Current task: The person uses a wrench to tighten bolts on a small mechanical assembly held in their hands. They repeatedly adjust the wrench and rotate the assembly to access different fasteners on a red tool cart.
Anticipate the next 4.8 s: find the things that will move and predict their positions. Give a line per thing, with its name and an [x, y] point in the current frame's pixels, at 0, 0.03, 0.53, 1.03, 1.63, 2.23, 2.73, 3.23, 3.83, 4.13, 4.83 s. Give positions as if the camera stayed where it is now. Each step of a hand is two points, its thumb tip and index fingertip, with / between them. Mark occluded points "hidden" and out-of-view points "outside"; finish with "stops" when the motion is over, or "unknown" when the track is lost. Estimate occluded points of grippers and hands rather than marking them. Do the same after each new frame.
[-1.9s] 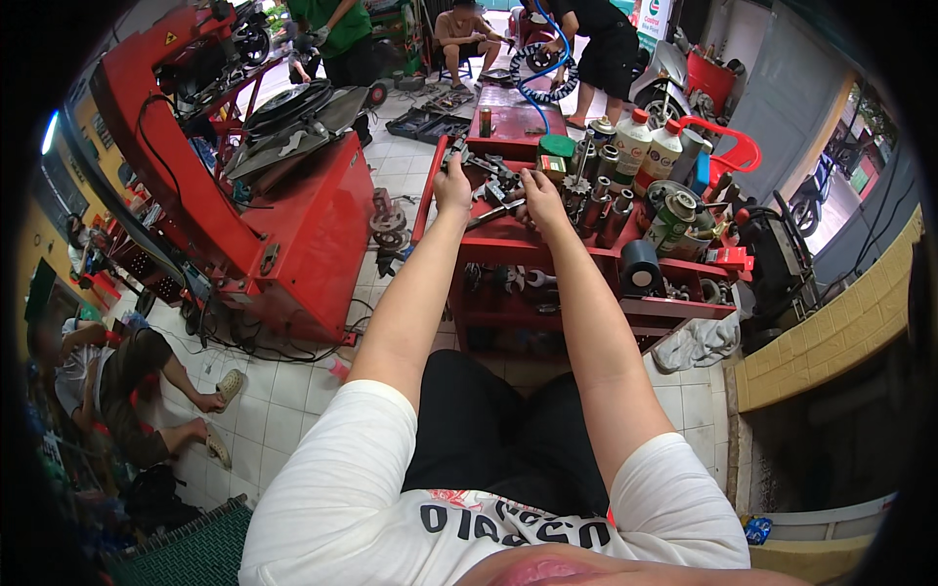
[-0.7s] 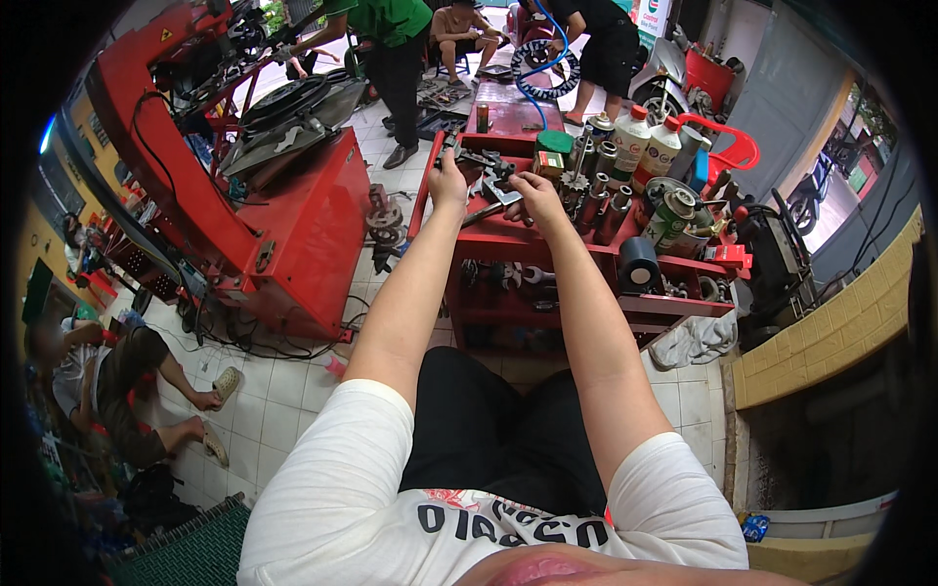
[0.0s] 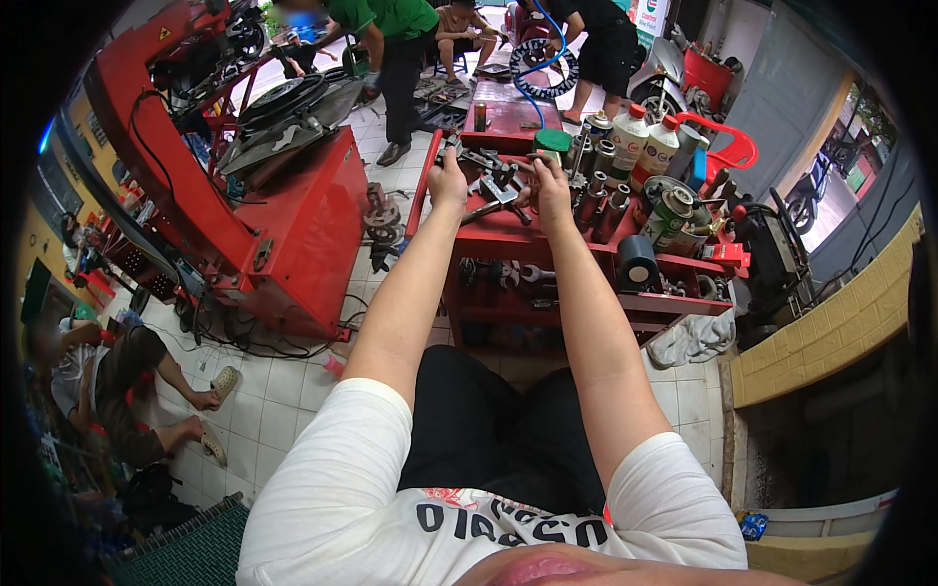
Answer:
right hand: [538, 162]/[530, 158] [538, 161]/[528, 159] [518, 167]/[512, 177] [528, 162]/[513, 175] [536, 159]/[520, 165] [516, 169]/[513, 165] [496, 187]/[493, 187] [496, 188]/[493, 190] [498, 180]/[496, 190] [496, 185]/[496, 197] [499, 183]/[499, 199]

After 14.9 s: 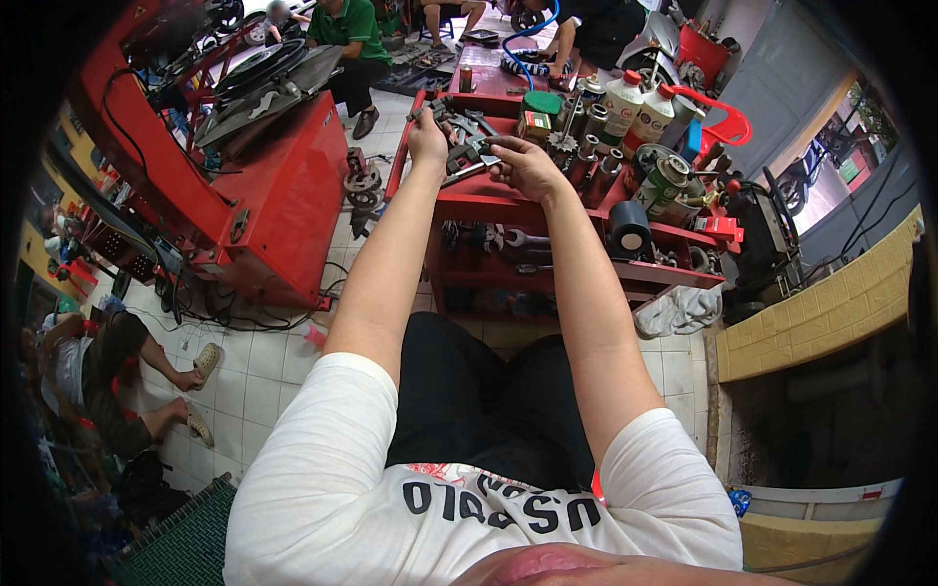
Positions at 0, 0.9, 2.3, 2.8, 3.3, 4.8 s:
right hand: [494, 146]/[489, 145] [494, 146]/[490, 145] [486, 143]/[486, 161] [480, 153]/[481, 165] [483, 148]/[484, 165] [486, 152]/[485, 151]

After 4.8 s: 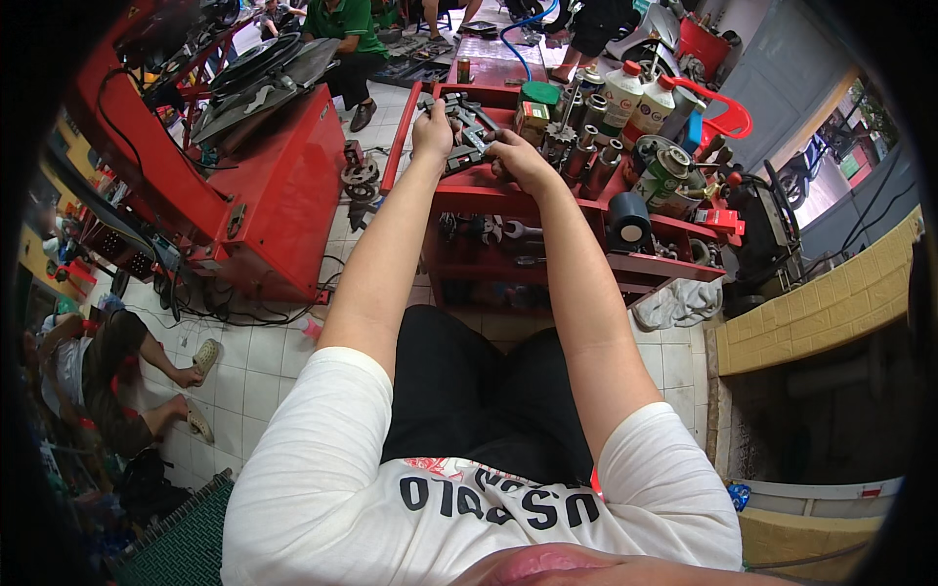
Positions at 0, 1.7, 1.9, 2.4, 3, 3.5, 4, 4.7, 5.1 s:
small metal mechanical assembly: [460, 129] [466, 128] [463, 130] [462, 129] [478, 132] [479, 134] [491, 135] [481, 133] [481, 133]
left hand: [439, 98]/[457, 118] [445, 98]/[461, 118] [442, 99]/[459, 118] [441, 99]/[458, 118] [471, 119]/[475, 139] [471, 135]/[452, 120] [489, 132]/[484, 117] [492, 130]/[492, 121] [493, 126]/[486, 132]
right hand: [486, 144]/[486, 142] [489, 149]/[485, 147] [490, 148]/[484, 145] [491, 146]/[485, 144] [510, 122]/[510, 131] [509, 126]/[505, 126] [520, 124]/[511, 125] [510, 126]/[502, 138] [506, 131]/[497, 139]

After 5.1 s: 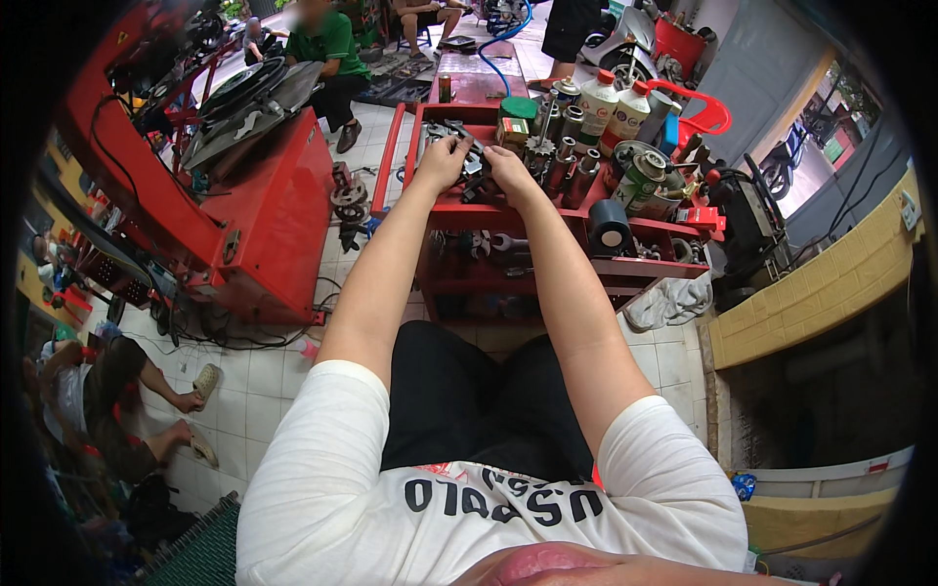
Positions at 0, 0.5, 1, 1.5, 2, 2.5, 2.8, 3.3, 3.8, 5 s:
left hand: [471, 143]/[466, 150] [475, 150]/[469, 149] [473, 143]/[472, 149] [478, 142]/[475, 145] [464, 134]/[463, 153] [474, 152]/[470, 157] [448, 204]/[448, 191] [432, 207]/[444, 201] [436, 183]/[446, 173] [466, 126]/[464, 127]

